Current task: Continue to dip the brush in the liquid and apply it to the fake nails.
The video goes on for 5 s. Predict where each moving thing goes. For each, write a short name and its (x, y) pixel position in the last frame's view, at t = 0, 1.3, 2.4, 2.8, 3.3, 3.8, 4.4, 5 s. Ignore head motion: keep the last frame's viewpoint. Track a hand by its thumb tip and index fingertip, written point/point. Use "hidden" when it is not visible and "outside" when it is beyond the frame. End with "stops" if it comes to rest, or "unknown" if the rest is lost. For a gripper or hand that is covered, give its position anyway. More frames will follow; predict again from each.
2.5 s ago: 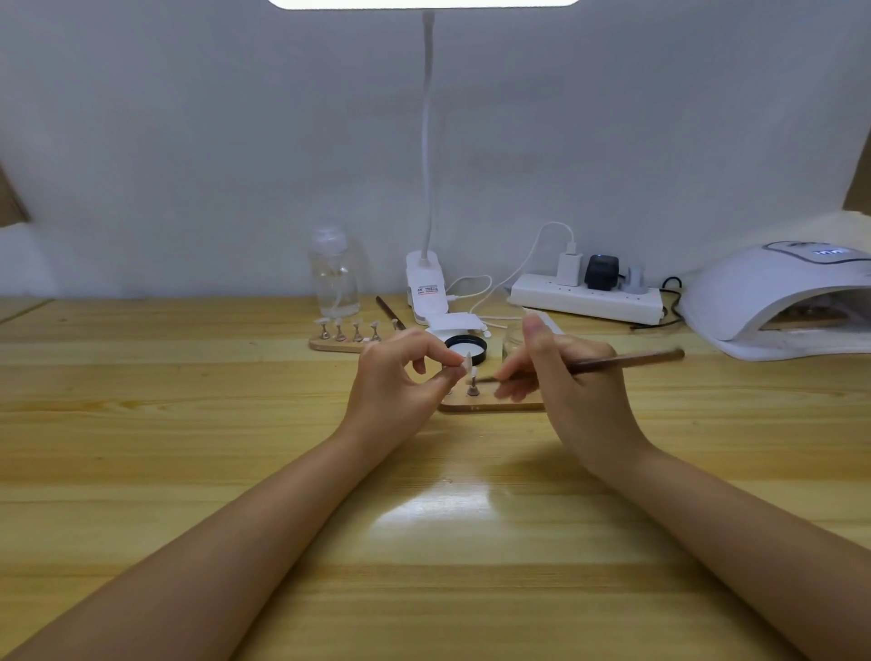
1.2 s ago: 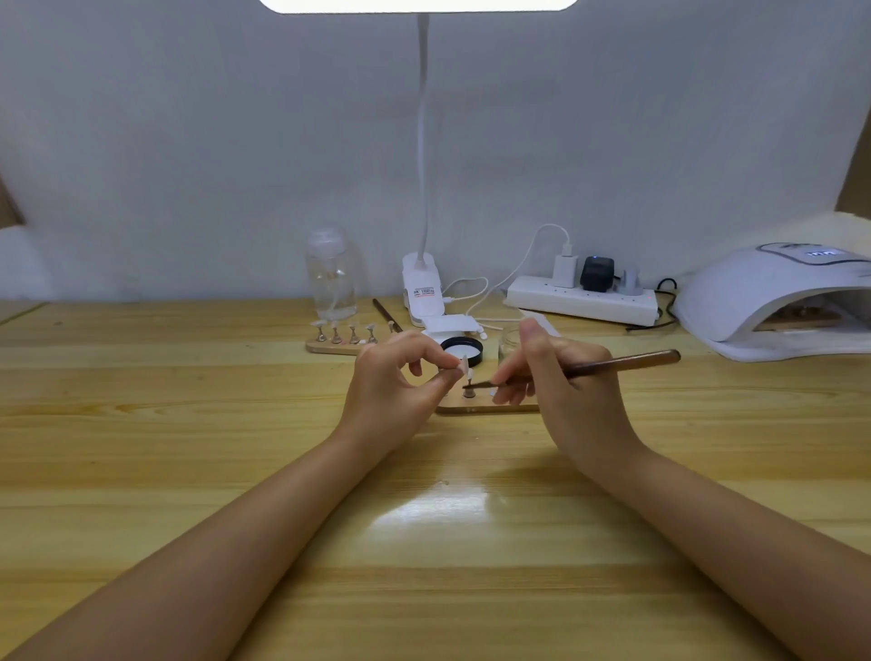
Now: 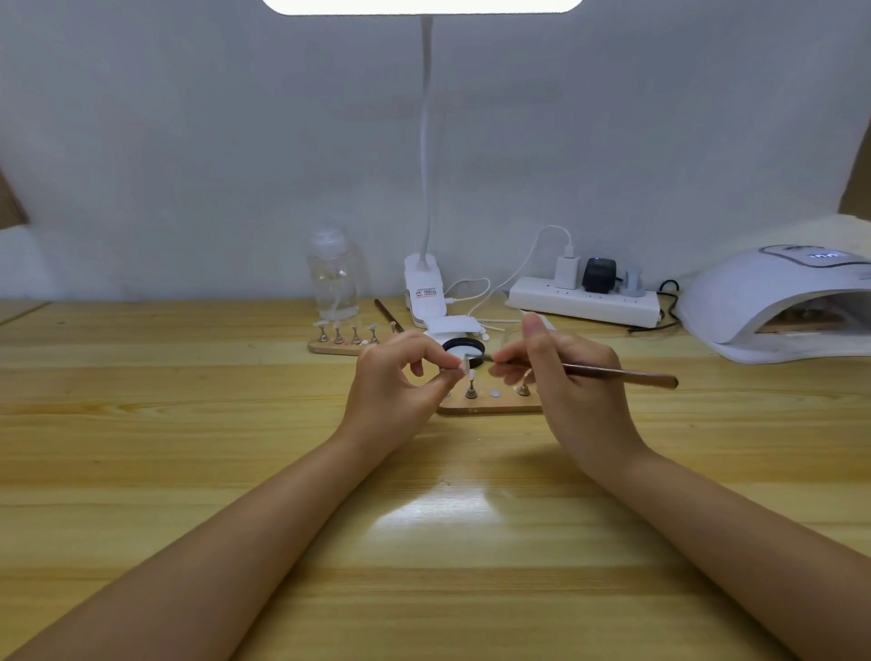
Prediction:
brown nail brush: (576, 369) (574, 371) (575, 373) (576, 374) (577, 370) (577, 369) (531, 385) (548, 372)
fake nail on metal stand: (464, 365) (462, 366) (460, 360) (461, 360) (461, 360) (462, 363) (472, 365) (485, 362)
left hand: (462, 371)/(459, 366) (463, 371)/(458, 367) (459, 365)/(466, 336) (458, 364)/(467, 337) (458, 365)/(465, 343) (460, 367)/(467, 347) (472, 376)/(478, 362) (492, 392)/(483, 332)
right hand: (527, 317)/(490, 356) (524, 317)/(487, 357) (525, 320)/(487, 366) (524, 319)/(484, 355) (530, 317)/(489, 362) (527, 318)/(489, 368) (462, 379)/(476, 353) (485, 358)/(497, 342)

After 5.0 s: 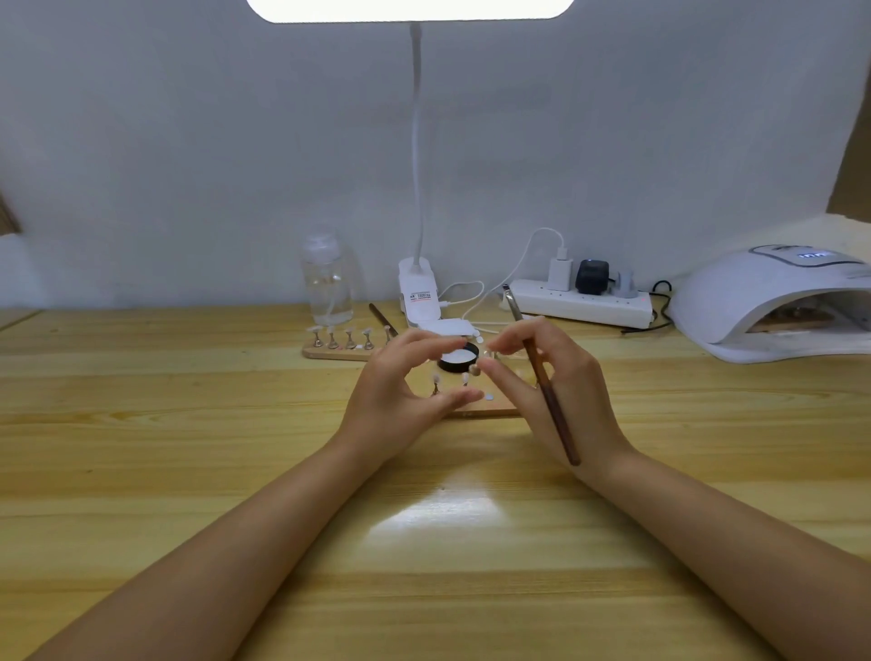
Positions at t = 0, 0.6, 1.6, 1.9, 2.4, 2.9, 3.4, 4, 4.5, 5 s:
brown nail brush: (540, 375) (530, 387) (530, 394) (531, 390) (588, 284) (563, 288) (622, 276) (582, 359) (566, 365) (566, 364)
fake nail on metal stand: (478, 365) (487, 390) stops
fake nail on metal stand: hidden hidden (479, 375) (474, 371) (457, 358) (454, 357) (455, 356) (457, 360) stops
left hand: (485, 395)/(475, 336) (475, 405)/(455, 340) (483, 389)/(485, 368) (474, 381)/(478, 379) (453, 367)/(458, 358) stops
right hand: (477, 361)/(489, 346) (481, 382)/(488, 373) (473, 380)/(483, 367) (477, 369)/(477, 350) (533, 277)/(552, 300) (511, 288)/(539, 309) (584, 259)/(594, 287) (521, 313)/(495, 346) (507, 319)/(480, 353) (504, 319)/(481, 352)

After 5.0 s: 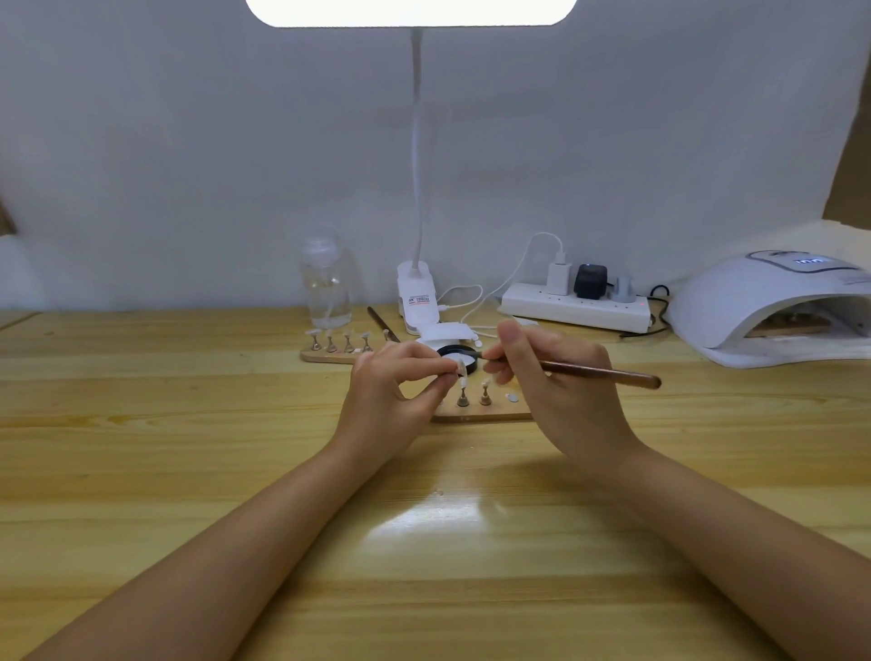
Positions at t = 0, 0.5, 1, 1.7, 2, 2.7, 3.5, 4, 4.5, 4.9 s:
brown nail brush: (566, 369) (566, 365) (563, 361) (562, 354) (562, 349) (562, 358) (565, 356) (571, 350) (567, 355) (559, 360)
right hand: (504, 324)/(481, 356) (506, 320)/(482, 359) (505, 320)/(480, 361) (504, 315)/(479, 361) (503, 316)/(483, 365) (502, 316)/(480, 349) (503, 314)/(478, 353) (515, 309)/(489, 360) (508, 314)/(482, 345) (499, 317)/(475, 354)

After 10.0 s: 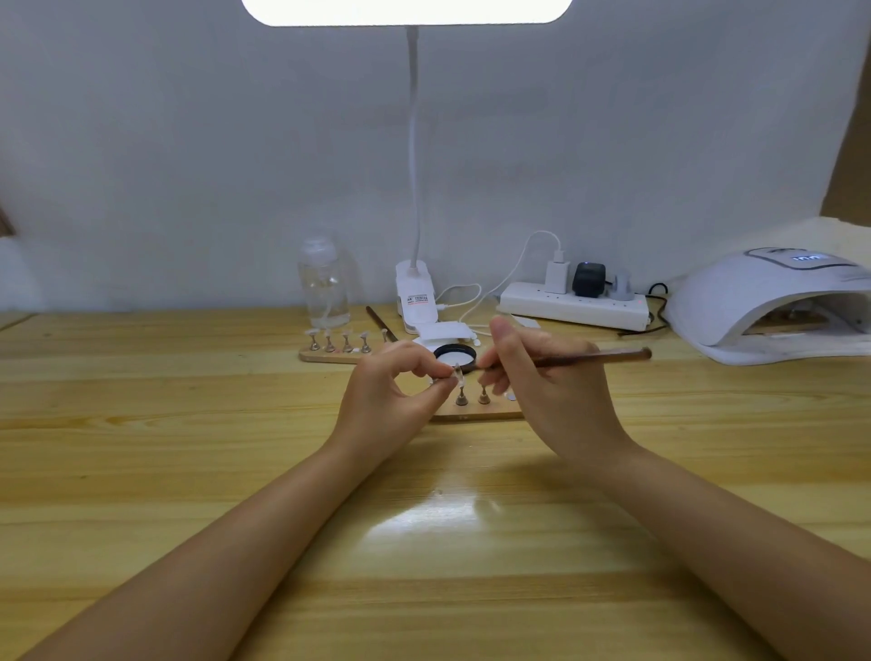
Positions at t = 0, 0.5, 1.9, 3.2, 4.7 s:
brown nail brush: (554, 360) (559, 357) (528, 386) (560, 387) (553, 378)
fake nail on metal stand: (456, 375) (457, 374) (460, 364) (512, 390) (511, 390)
fake nail on metal stand: hidden hidden hidden (534, 381) (469, 373)
left hand: (454, 380)/(452, 376) (454, 379)/(454, 375) (458, 372)/(464, 346) (470, 403)/(454, 348) (473, 380)/(477, 362)
right hand: (496, 318)/(471, 360) (506, 314)/(477, 355) (469, 356)/(470, 345) (505, 388)/(506, 369) (504, 330)/(495, 329)

